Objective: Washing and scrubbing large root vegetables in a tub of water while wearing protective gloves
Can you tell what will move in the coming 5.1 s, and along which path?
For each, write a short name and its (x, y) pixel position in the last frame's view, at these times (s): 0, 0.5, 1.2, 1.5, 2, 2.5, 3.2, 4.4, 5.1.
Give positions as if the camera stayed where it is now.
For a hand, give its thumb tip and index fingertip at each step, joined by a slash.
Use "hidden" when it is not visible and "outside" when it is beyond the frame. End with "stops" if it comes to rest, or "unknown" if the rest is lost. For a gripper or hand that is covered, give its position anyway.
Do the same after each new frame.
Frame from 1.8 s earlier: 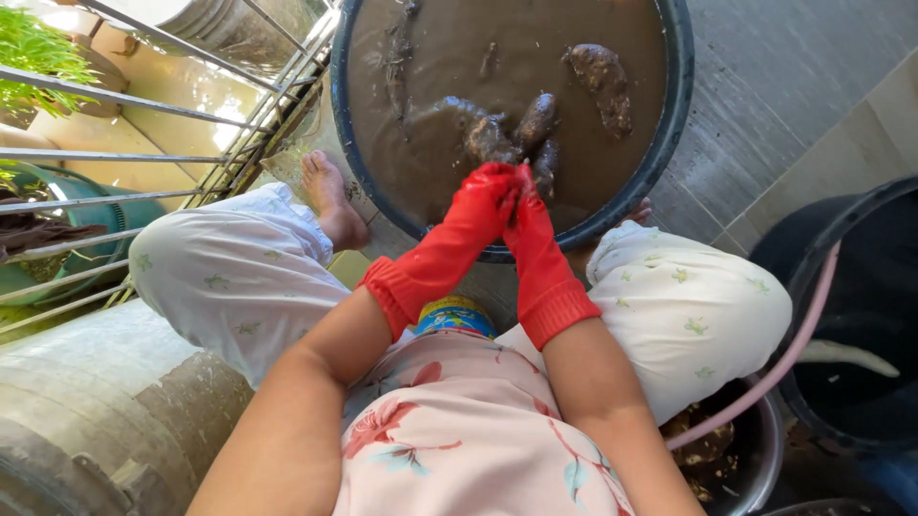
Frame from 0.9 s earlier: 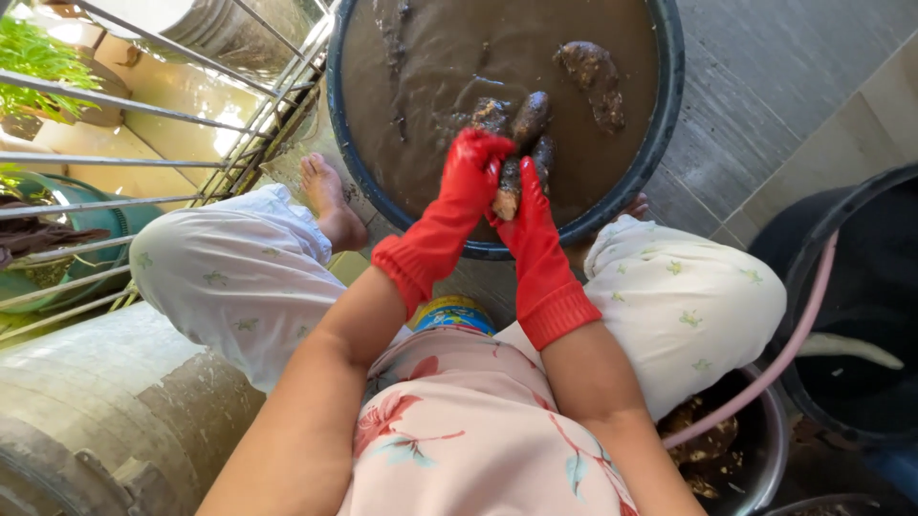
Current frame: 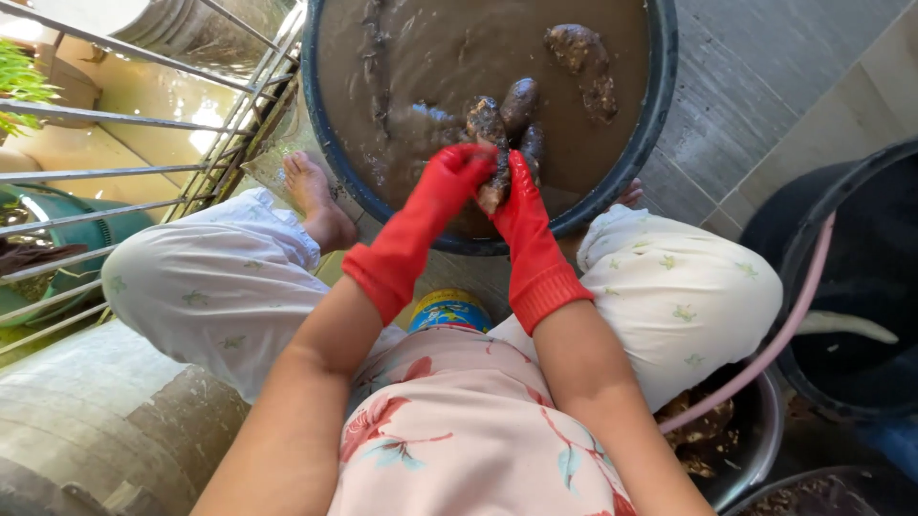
left hand: (486, 160)/(496, 153) (494, 175)/(510, 172) (454, 163)/(466, 151) (444, 145)/(442, 135) (485, 137)/(493, 129) (483, 142)/(496, 137) (447, 146)/(453, 138) (443, 182)/(453, 172) (481, 163)/(495, 163)
right hand: (514, 149)/(501, 159) (531, 147)/(498, 164) (527, 149)/(504, 159) (518, 151)/(498, 166) (513, 144)/(492, 177) (516, 143)/(492, 159) (508, 149)/(492, 159) (514, 148)/(503, 148) (494, 152)/(476, 177)

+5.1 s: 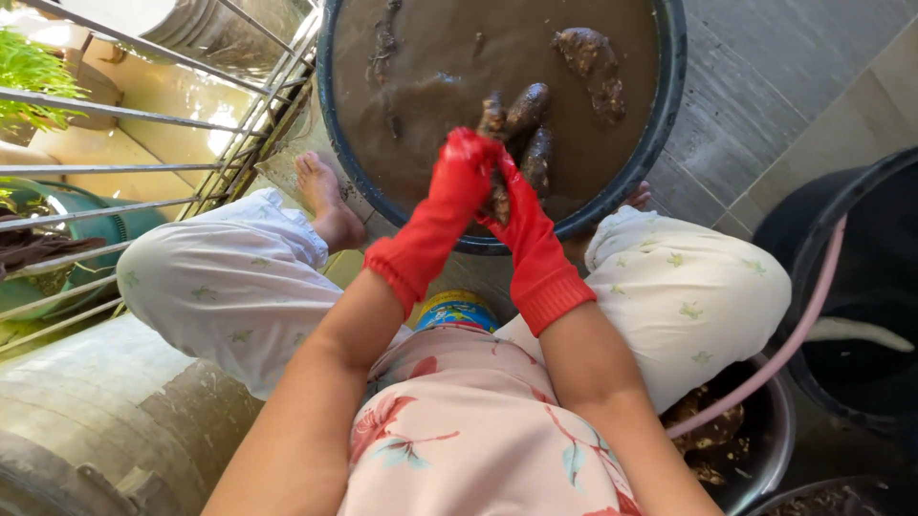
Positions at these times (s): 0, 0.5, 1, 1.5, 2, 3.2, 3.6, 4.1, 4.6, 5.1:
muddy brown root with a pale cut end: (496, 158) (486, 161) (507, 153) (497, 151) (532, 136) (533, 134) (527, 134) (513, 149) (533, 136) (536, 148)
left hand: (493, 158)/(507, 159) (485, 136)/(497, 138) (422, 152)/(422, 136) (491, 157)/(499, 155) (459, 167)/(469, 163) (484, 131)/(495, 120) (510, 155)/(490, 115) (478, 143)/(487, 135) (509, 142)/(499, 150) (495, 155)/(507, 171)
right hand: (507, 147)/(488, 172) (503, 146)/(485, 167) (520, 142)/(503, 154) (482, 139)/(475, 156) (556, 122)/(515, 130) (537, 115)/(547, 98) (542, 115)/(549, 96) (531, 134)/(538, 101) (548, 106)/(556, 95) (598, 103)/(568, 88)

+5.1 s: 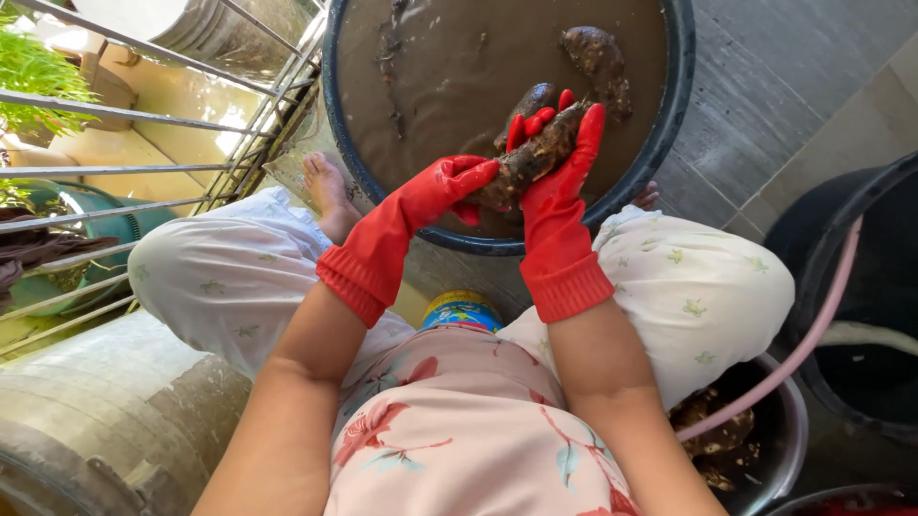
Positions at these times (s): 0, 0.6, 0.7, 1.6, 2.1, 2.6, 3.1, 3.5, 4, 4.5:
muddy brown root with a pale cut end: (534, 156) (535, 149) (530, 151) (525, 160) (507, 158) (504, 174) (474, 138) (457, 122) (463, 120) (507, 140)
left hand: (492, 163)/(505, 178) (507, 171)/(508, 173) (515, 177)/(524, 188) (509, 211)/(491, 168) (501, 203)/(481, 174) (494, 224)/(482, 187) (476, 157)/(462, 163) (454, 162)/(426, 129) (470, 158)/(450, 152) (510, 181)/(502, 166)
right hand: (594, 112)/(565, 96) (560, 100)/(570, 73) (576, 102)/(561, 71) (585, 90)/(557, 106) (494, 128)/(539, 114) (519, 121)/(528, 126) (472, 151)/(483, 145) (471, 178)/(480, 163) (487, 171)/(488, 160) (506, 123)/(505, 114)

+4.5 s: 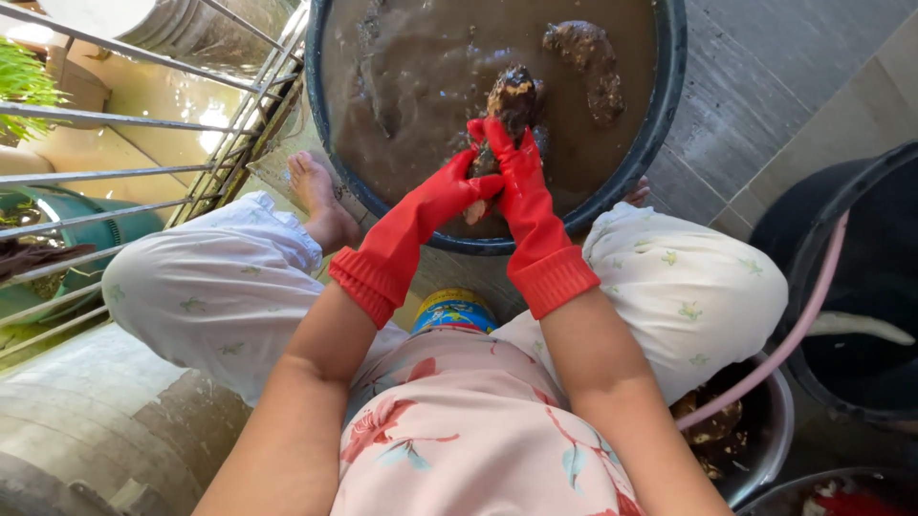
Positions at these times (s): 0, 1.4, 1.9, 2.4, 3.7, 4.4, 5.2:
muddy brown root with a pale cut end: (499, 140) (510, 153) (508, 162) (507, 166) (526, 156) (517, 157) (465, 164)
left hand: (503, 183)/(494, 166) (496, 171)/(502, 179) (497, 187)/(504, 200) (505, 203)/(495, 188) (519, 194)/(498, 149) (495, 189)/(477, 140) (429, 119)/(441, 119)
right hand: (498, 123)/(497, 113) (540, 130)/(516, 110) (545, 115)/(534, 92) (547, 121)/(537, 95) (553, 110)/(573, 105) (557, 113)/(569, 115) (463, 183)/(468, 170)

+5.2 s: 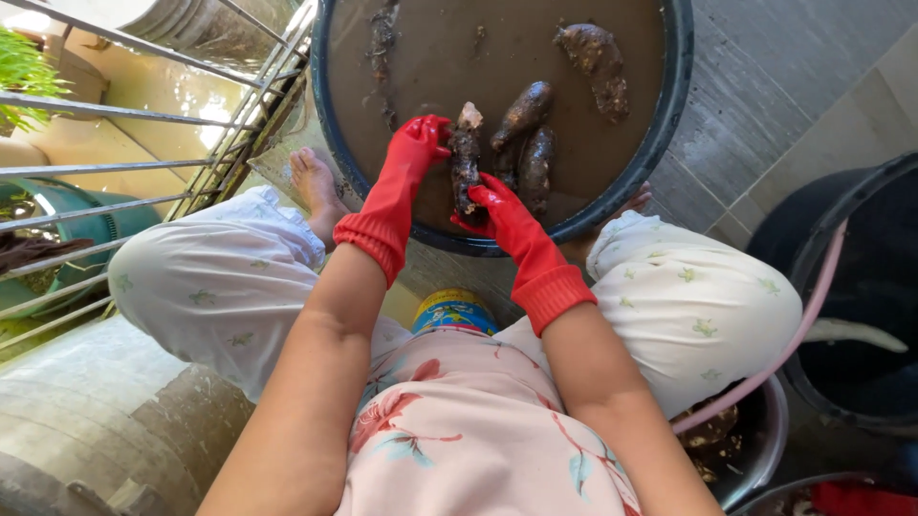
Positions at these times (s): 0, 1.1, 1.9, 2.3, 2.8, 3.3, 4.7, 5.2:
muddy brown root with a pale cut end: (466, 163) (467, 166) (473, 142) (462, 163) (467, 160) (464, 177) (457, 185) (465, 175)
left hand: (430, 117)/(442, 117) (462, 120)/(463, 97) (500, 133)/(444, 95) (491, 131)/(479, 110) (486, 115)/(478, 106) (458, 104)/(450, 103) (458, 127)/(465, 130) (444, 105)/(456, 118)
right hand: (464, 183)/(469, 169) (457, 199)/(462, 178) (447, 207)/(480, 162) (447, 219)/(458, 186) (450, 208)/(467, 179) (454, 210)/(462, 188) (480, 184)/(449, 210) (468, 194)/(471, 177)

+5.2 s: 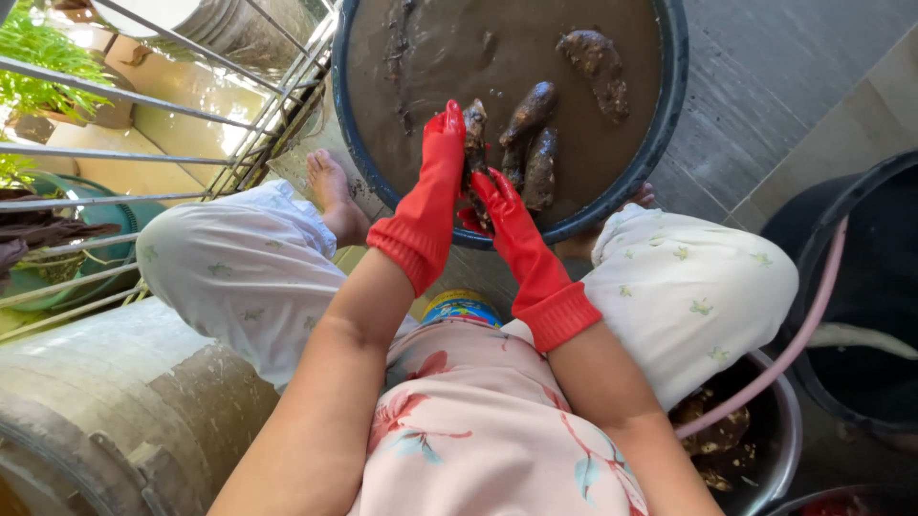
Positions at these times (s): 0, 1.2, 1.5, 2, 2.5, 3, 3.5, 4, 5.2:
muddy brown root with a pale cut end: (475, 162) (476, 177) (465, 156) (494, 175) (474, 147) (452, 180) (503, 161) (545, 138) (739, 455)
left hand: (457, 96)/(467, 112) (445, 98)/(464, 96) (428, 109)/(445, 106) (463, 137)/(467, 148) (494, 143)/(453, 136) (444, 135)/(442, 135) (407, 156)/(408, 153) (418, 161)/(408, 164) (418, 174)/(418, 178)
right hand: (478, 174)/(481, 164) (496, 189)/(480, 181) (467, 193)/(486, 154) (512, 160)/(499, 173) (468, 173)/(485, 148) (445, 211)/(461, 171) (525, 153)/(517, 174) (567, 117)/(564, 140) (716, 458)/(739, 438)

